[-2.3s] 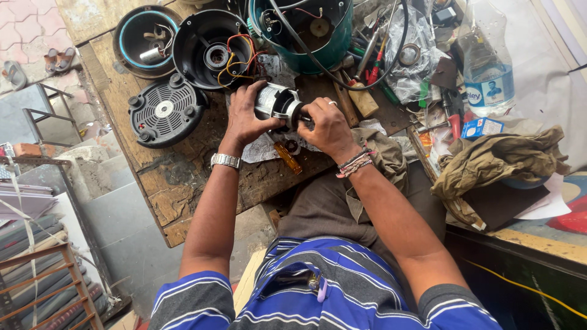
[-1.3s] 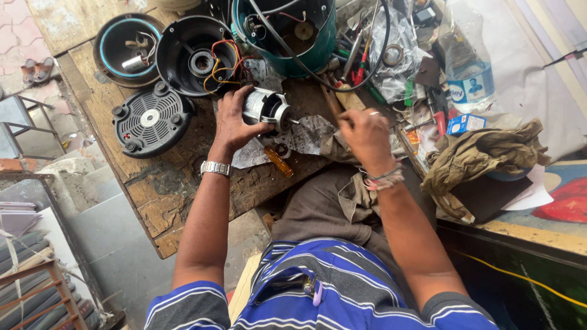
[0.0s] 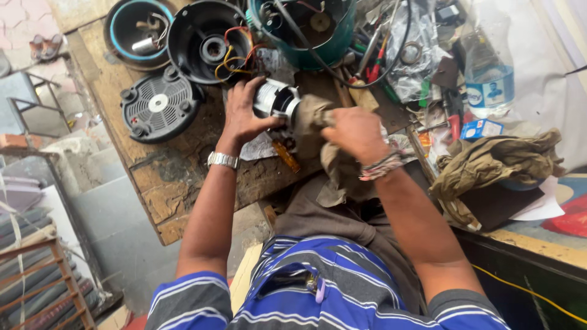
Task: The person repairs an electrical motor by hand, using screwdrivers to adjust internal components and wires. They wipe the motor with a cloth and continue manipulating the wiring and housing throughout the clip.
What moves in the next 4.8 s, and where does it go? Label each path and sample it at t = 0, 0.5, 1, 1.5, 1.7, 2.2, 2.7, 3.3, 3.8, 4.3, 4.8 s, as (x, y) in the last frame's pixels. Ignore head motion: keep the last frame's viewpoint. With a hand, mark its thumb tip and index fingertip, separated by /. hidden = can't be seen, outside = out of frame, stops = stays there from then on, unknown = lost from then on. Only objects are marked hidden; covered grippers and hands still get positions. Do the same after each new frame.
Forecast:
khaki wiping cloth: (332, 151) (348, 125) (362, 110) (423, 157) (363, 170) (310, 159) (345, 170) (403, 157) (571, 173) (529, 175) (529, 175)
green-handled screwdriver: (387, 89) (387, 89) (387, 89) (387, 89) (387, 89) (387, 89) (387, 89) (387, 89) (387, 89) (386, 101) (323, 108)
right hand: (327, 130)/(334, 119) (359, 109)/(367, 101) (376, 102)/(371, 85) (465, 138)/(479, 126) (380, 147)/(379, 130) (307, 128)/(307, 105) (364, 142)/(355, 134) (429, 180)/(419, 166) (456, 134)/(458, 123) (390, 106)/(398, 99) (316, 110)/(321, 102)

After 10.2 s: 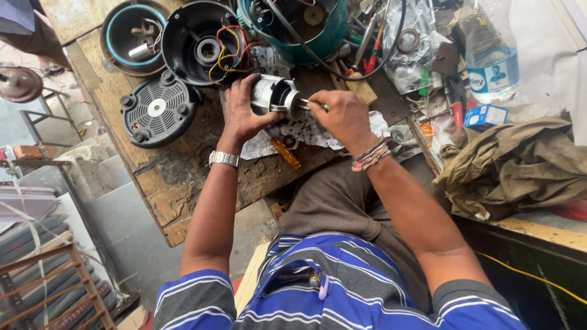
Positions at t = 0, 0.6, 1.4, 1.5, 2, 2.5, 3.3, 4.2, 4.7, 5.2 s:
silver electric motor with wires: (274, 95) (274, 96) (275, 93) (273, 99) (274, 96) (275, 97) (275, 98) (286, 103) (286, 96) (286, 92)
green-handled screwdriver: (320, 105) (326, 108) (324, 114) (319, 116) (316, 114) (316, 111) (337, 115) (327, 130) (334, 130) (330, 123)
left hand: (279, 117)/(257, 75) (279, 118)/(257, 77) (282, 114)/(259, 74) (280, 117)/(257, 78) (280, 116)/(256, 76) (280, 117)/(257, 77) (281, 117)/(256, 79) (300, 119)/(270, 78) stops
right hand: (309, 107)/(312, 104) (315, 111)/(319, 105) (316, 109)/(318, 107) (313, 115)/(315, 112) (306, 114)/(314, 109) (303, 112)/(310, 110) (328, 115)/(334, 107) (326, 127)/(328, 116) (322, 124)/(326, 120) (321, 122)/(325, 117)

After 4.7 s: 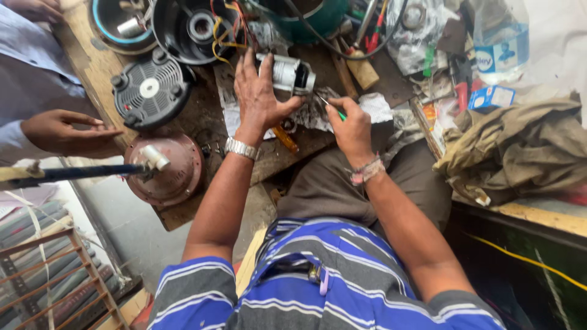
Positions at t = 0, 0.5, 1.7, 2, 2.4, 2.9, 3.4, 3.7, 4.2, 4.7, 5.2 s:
silver electric motor with wires: (287, 74) (287, 70) (290, 74) (287, 71) (279, 73) (286, 70) (278, 55) (286, 47) (282, 60) (277, 62) (277, 62)
green-handled screwdriver: (338, 112) (334, 104) (331, 113) (333, 108) (362, 126) (377, 125) (354, 89) (368, 86) (382, 101) (399, 94) (350, 93)
orange-handled screwdriver: (283, 138) (283, 138) (283, 138) (283, 138) (283, 138) (283, 138) (283, 138) (283, 138) (283, 138) (283, 138) (279, 126)
left hand: (300, 98)/(269, 53) (299, 96)/(268, 52) (300, 98)/(272, 55) (298, 96)/(270, 51) (259, 103)/(244, 104) (282, 58)/(261, 79) (285, 60)/(239, 36) (277, 49)/(252, 41) (278, 43)/(239, 52) (230, 107)/(228, 85) (283, 130)/(258, 117)
right hand: (325, 105)/(329, 100) (324, 102)/(328, 97) (325, 111)/(331, 105) (323, 107)/(330, 102) (354, 133)/(361, 125) (366, 127)/(372, 116) (352, 85)/(357, 77) (356, 87)/(361, 73) (379, 108)/(383, 98) (394, 104)/(409, 95) (346, 102)/(353, 95)

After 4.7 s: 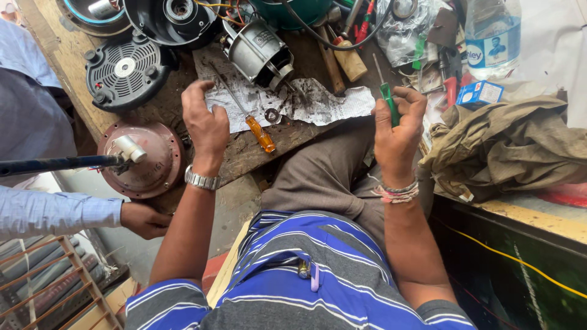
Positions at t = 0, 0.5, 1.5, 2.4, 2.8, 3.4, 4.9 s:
green-handled screwdriver: (386, 93) (338, 91) hidden hidden (366, 75) stops
orange-handled screwdriver: (258, 132) (262, 125) (363, 136) (388, 155) (392, 160) (405, 74) (375, 48)
reddish-brown ceiling fan motor with rod: (141, 159) (141, 159) (141, 159) (176, 183) (247, 155) (251, 133) (253, 130)
left hand: (213, 103)/(211, 80) (269, 127)/(244, 113) (309, 169)/(308, 144) (67, 125)/(97, 132) (200, 81)/(209, 85) (225, 82)/(228, 81) (248, 56)/(234, 35)
right hand: (381, 104)/(396, 96) (333, 101)/(340, 93) (344, 157)/(351, 141) (367, 163)/(379, 151) (370, 170)/(382, 158) (394, 93)/(415, 72) (291, 155)/(295, 129)

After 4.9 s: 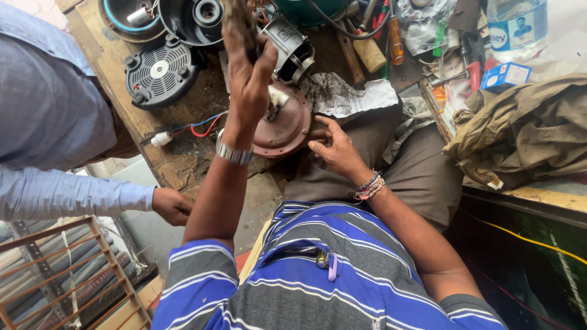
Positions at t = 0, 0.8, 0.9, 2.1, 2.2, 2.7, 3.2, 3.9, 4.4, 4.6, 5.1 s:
orange-handled screwdriver: (395, 39) (395, 39) (395, 39) (395, 39) (395, 39) (395, 39) (395, 39) (395, 39) (395, 39) (395, 39) (392, 18)
left hand: (273, 40)/(261, 20) (229, 26)/(250, 26) (221, 2)/(235, 8) outside/(224, 0) outside/(225, 0) outside outside outside outside/(217, 13) outside/(211, 7) outside/(210, 1)
right hand: (311, 144)/(316, 119) (316, 126)/(316, 110) (315, 126)/(316, 109) (283, 81)/(287, 81) (282, 81)/(286, 81) (277, 88)/(281, 86) (285, 86)/(285, 90) (363, 74)/(362, 73) (387, 71)/(396, 66) (385, 74)/(391, 60) (381, 42)/(379, 36)

